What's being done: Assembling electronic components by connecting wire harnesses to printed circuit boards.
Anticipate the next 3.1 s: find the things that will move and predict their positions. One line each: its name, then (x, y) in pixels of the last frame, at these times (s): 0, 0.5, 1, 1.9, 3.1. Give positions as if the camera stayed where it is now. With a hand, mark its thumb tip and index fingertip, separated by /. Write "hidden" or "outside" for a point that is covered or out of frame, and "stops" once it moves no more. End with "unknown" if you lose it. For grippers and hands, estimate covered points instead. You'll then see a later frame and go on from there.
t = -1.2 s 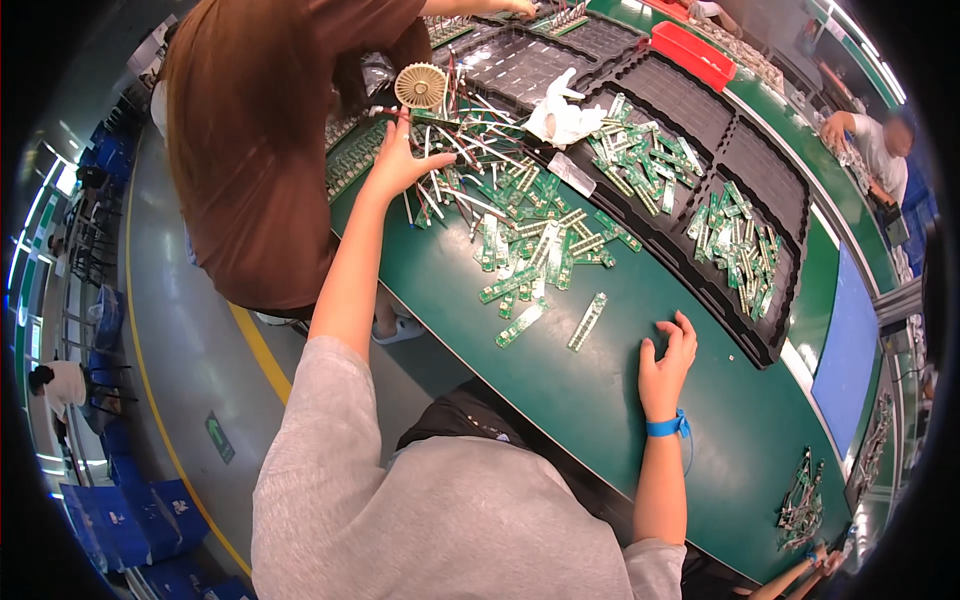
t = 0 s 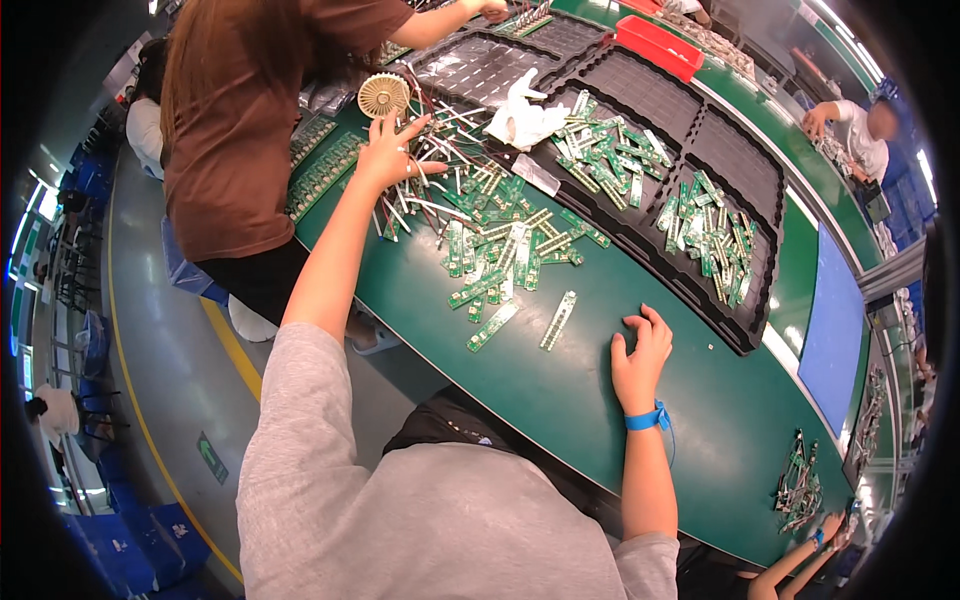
bunch of wired circuit boards: (438, 142) (437, 139) (432, 138) (427, 92) (726, 403)
left hand: (439, 172)/(427, 118) (437, 166)/(433, 125) (427, 158)/(424, 131) (426, 99)/(418, 78) (707, 413)/(734, 383)

